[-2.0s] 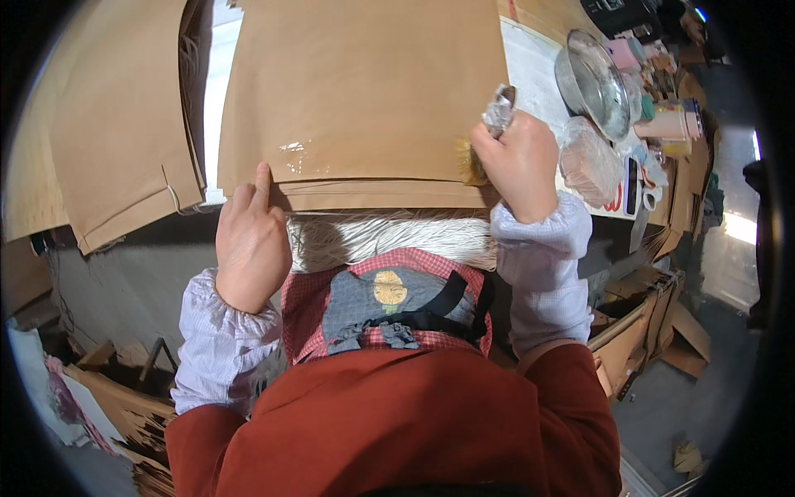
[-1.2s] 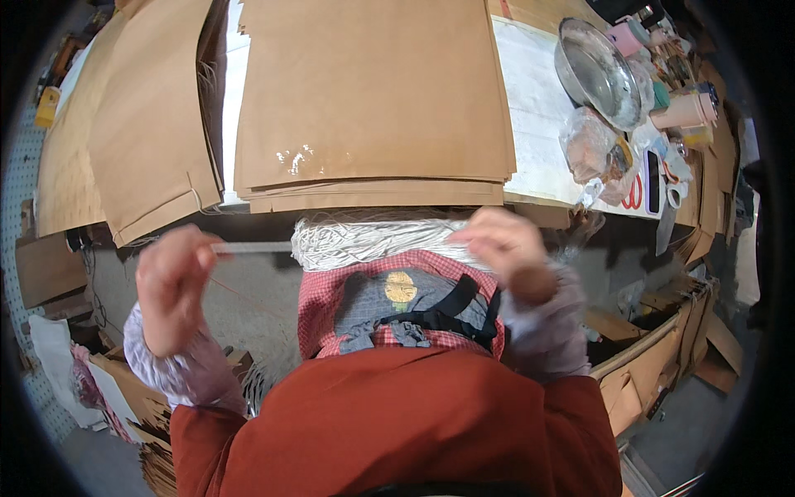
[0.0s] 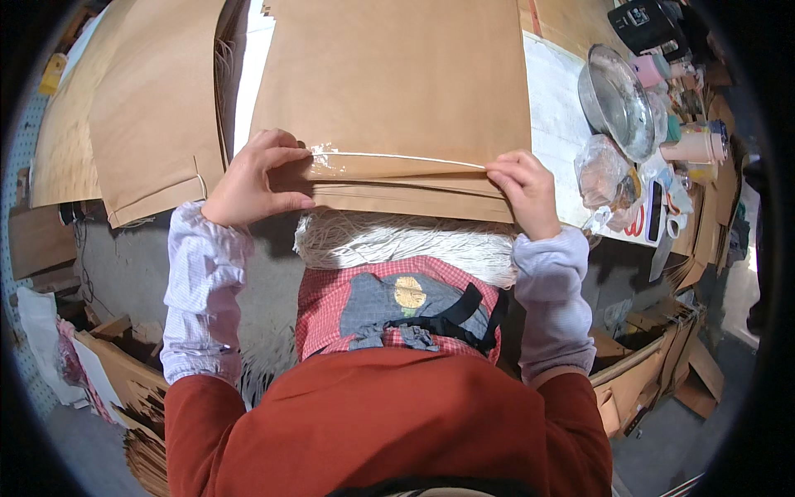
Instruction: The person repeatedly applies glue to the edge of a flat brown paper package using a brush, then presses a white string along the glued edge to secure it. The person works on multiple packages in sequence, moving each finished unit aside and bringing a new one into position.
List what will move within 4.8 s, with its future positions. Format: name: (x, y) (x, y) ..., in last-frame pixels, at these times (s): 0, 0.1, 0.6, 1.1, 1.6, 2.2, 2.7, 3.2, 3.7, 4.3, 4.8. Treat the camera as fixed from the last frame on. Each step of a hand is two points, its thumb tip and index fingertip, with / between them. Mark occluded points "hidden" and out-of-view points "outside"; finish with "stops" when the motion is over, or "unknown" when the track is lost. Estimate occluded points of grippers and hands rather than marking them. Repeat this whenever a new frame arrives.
glue brush with wrapped handle: (617, 203) (617, 203) (617, 203) (617, 203) (617, 203) (617, 203) (617, 203) (658, 199) (645, 129) (591, 149) (370, 138)
brown paper bag: (395, 68) (395, 63) (400, 66) (408, 35) (406, 15) (158, 52) (160, 74) (175, 59) stops
white string: (397, 157) (416, 159) (511, 177) hidden hidden (335, 177) (221, 207) hidden hidden hidden hidden
white string: hidden hidden hidden hidden hidden hidden hidden hidden hidden (374, 233) (360, 216)
left hand: (306, 186)/(306, 154) (303, 160)/(295, 151) (382, 201)/(351, 129) (291, 155)/(275, 123) (295, 157)/(276, 126) (117, 202)/(126, 205) (132, 174)/(118, 167) (347, 187)/(350, 172) (355, 261)/(354, 254) (326, 256)/(324, 254) (300, 213)/(297, 199)
right hand: (491, 171)/(492, 164) (490, 160)/(493, 160) (399, 190)/(422, 134) (497, 164)/(519, 151) (510, 163)/(519, 145) (345, 129)/(339, 101) (377, 270)/(359, 256) (643, 200)/(646, 196) (641, 118)/(640, 130) (604, 149)/(606, 135) (358, 146)/(359, 129)

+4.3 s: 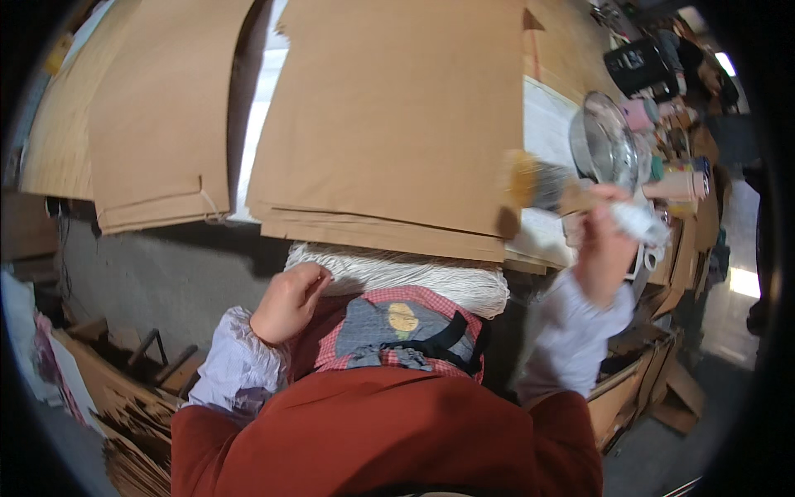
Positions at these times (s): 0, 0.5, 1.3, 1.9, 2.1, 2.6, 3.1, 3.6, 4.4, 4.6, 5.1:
glue brush with wrapped handle: (581, 199) (385, 180) (513, 187) (602, 236) stops
brown paper bag: (400, 99) (400, 99) (400, 99) (400, 99) (400, 99) (400, 99) (400, 99) (401, 101) (416, 78) stops
white string: (373, 263) (362, 247) (362, 250) (368, 292) (390, 247) (404, 186) (408, 190) hidden hidden hidden (251, 182)
left hand: (325, 283)/(323, 281) (304, 240)/(302, 226) (295, 231)/(295, 224) (309, 318)/(306, 317) (260, 222)/(263, 222) (280, 169)/(274, 169) (297, 189)/(318, 176) (299, 164)/(291, 159) (305, 174)/(290, 142) (308, 176)/(294, 144) (311, 176)/(297, 144)
right hand: (592, 199)/(595, 186) (375, 186)/(376, 168) (508, 185)/(516, 195) (422, 297)/(414, 270) (490, 272)/(477, 264) (498, 209)/(505, 206) (496, 216)/(506, 197) (488, 193)/(499, 180) (494, 200)/(520, 189) (499, 200)/(516, 189) (499, 203)/(514, 197)

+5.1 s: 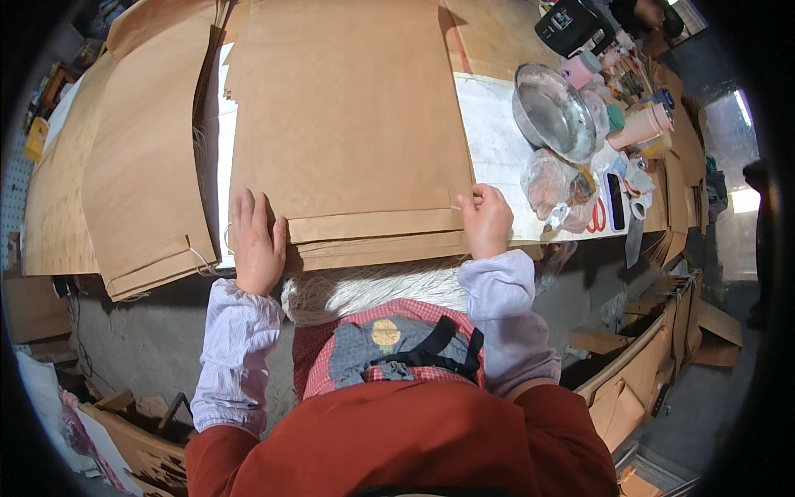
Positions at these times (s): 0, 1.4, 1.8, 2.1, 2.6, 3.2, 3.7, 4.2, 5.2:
glue brush with wrapped handle: (570, 201) (570, 201) (570, 201) (570, 201) (570, 201) (581, 127) (588, 131) (363, 223) (458, 188)
brown paper bag: (345, 106) (341, 93) (266, 115) (139, 144) (143, 157) stops
white string: (227, 236) (500, 221) (408, 236) (236, 254) (223, 272) hidden hidden hidden hidden
left hand: (278, 220)/(259, 195) (258, 222)/(224, 204) (178, 262)/(182, 270) (89, 267)/(96, 274) (181, 253)/(179, 245) (312, 260)/(306, 240) (334, 313)/(333, 305) (304, 319)/(301, 313) (278, 273)/(278, 256)
right hand: (460, 201)/(473, 191) (503, 197)/(504, 184) (405, 196)/(400, 186) (224, 219)/(223, 211) (447, 256)/(440, 247) (578, 121)/(581, 129) (581, 119)/(586, 137) (372, 231)/(367, 216) (459, 183)/(465, 191)

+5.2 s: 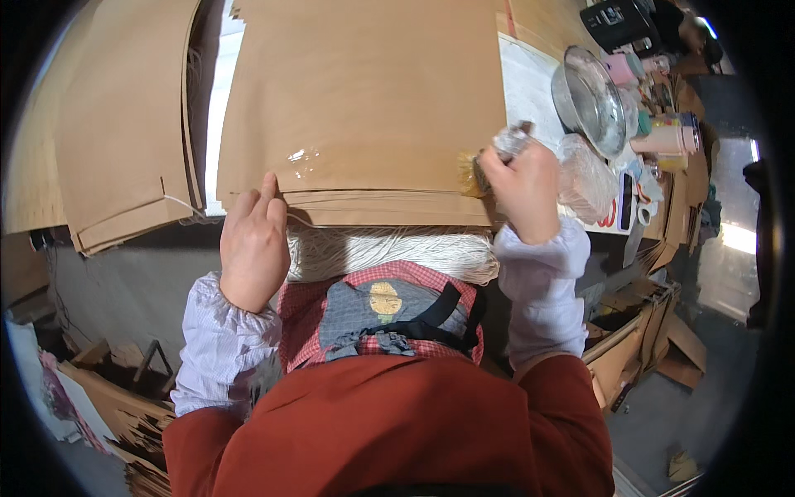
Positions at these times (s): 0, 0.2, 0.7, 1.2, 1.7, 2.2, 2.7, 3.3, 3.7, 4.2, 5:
glue brush with wrapped handle: (494, 157) (595, 161) (591, 194) stops
brown paper bag: (366, 81) (366, 81) (366, 81) (366, 81) (366, 81) (365, 68) (370, 52) (372, 43) (368, 32) (120, 74) (116, 122)
white string: (348, 234) (348, 232) (345, 284) (384, 153) (383, 157) hidden hidden hidden (518, 215) (228, 178) (183, 208)
left hand: (272, 224)/(274, 204) (272, 215)/(270, 208) (226, 272)/(226, 279) (263, 156)/(260, 147) (272, 182)/(285, 160) (274, 149)/(265, 138) (288, 175)/(249, 133) (284, 170)/(259, 132) (266, 176)/(255, 172) (65, 234)/(73, 233) (323, 275)/(324, 269)
right hand: (495, 151)/(499, 160) (589, 176)/(590, 159) (426, 286)/(414, 276) (483, 172)/(489, 168) (478, 177)/(482, 162) (466, 149)/(477, 135) (473, 165)/(506, 147) (481, 164)/(497, 156) (518, 180)/(513, 164) (235, 162)/(229, 134) (594, 211)/(594, 184)

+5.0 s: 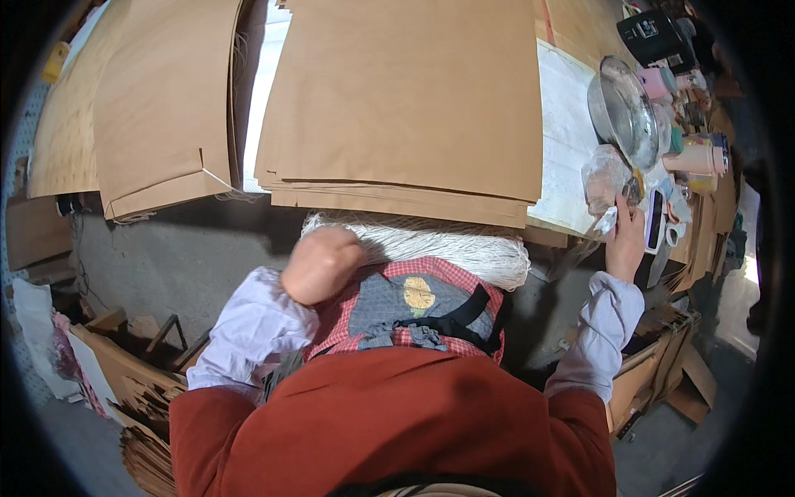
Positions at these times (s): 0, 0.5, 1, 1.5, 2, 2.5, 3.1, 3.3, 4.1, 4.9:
glue brush with wrapped handle: (620, 205) (478, 179) (471, 146) (625, 166) (624, 207) stops
brown paper bag: (407, 81) (407, 81) (407, 81) (407, 81) (407, 81) (407, 81) (410, 68) (410, 57) (417, 48) (167, 47)
white string: hidden (400, 242) (392, 219) (384, 220) (357, 263) (419, 151) (417, 156) (499, 218) (496, 218) (259, 153)
left hand: (354, 262)/(355, 255) (352, 263)/(353, 255) (321, 200)/(320, 180) (311, 191)/(312, 182) (269, 247)/(266, 255) (303, 146)/(299, 139) (324, 176)/(330, 151) (322, 146)/(312, 142) (319, 157)/(295, 120) (93, 194)/(102, 194)
right hand: (623, 225)/(625, 197) (471, 171)/(468, 165) (458, 138)/(469, 151) (623, 173)/(620, 166) (451, 268)/(440, 254) (519, 175)/(524, 168) (508, 180)/(509, 169) (503, 163)/(509, 164) (522, 169)/(540, 156) (268, 134)/(265, 117)

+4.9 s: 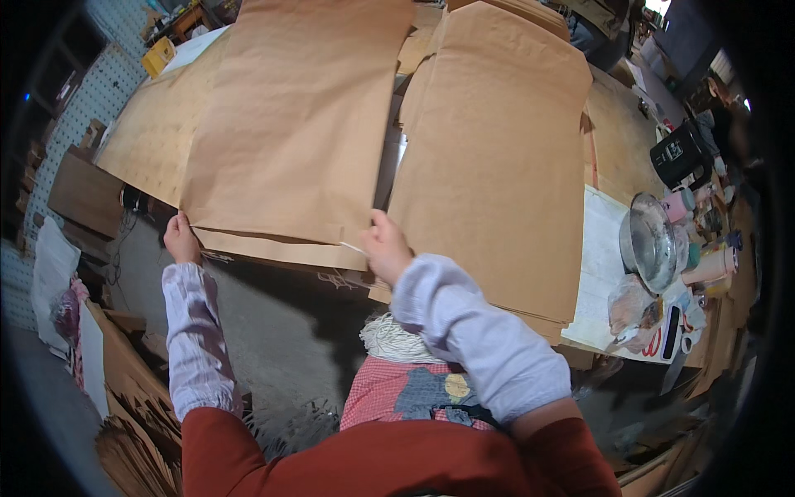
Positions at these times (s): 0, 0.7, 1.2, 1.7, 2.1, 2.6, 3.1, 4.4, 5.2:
glue brush with wrapped handle: (636, 328) (637, 325) (655, 256) (667, 265) (529, 298) (471, 271) (568, 290) (637, 326) (637, 326)
brown paper bag: (298, 124) (315, 131) stops
brown paper bag: (494, 162) (494, 162) (494, 162) (494, 162) (494, 162) (494, 162) (494, 162) (494, 162) (491, 208)
white string: (354, 248) (328, 259) stops
white string: hidden hidden hidden hidden (441, 331) (436, 316) (437, 322) (486, 276) (487, 279)
left hand: (181, 212)/(188, 217) (397, 291)/(397, 285) (421, 358)/(421, 352) (417, 358)/(416, 356) (392, 327)/(396, 318) (394, 307)/(395, 294) (386, 301)/(392, 291) (395, 249)/(396, 243) (396, 257)/(404, 250)
right hand: (365, 236)/(364, 220) (631, 340)/(637, 315) (653, 247)/(653, 256) (667, 253)/(669, 267) (531, 304)/(534, 290) (458, 274)/(459, 264) (564, 285)/(567, 288) (552, 301)/(556, 300) (544, 309)/(561, 306)

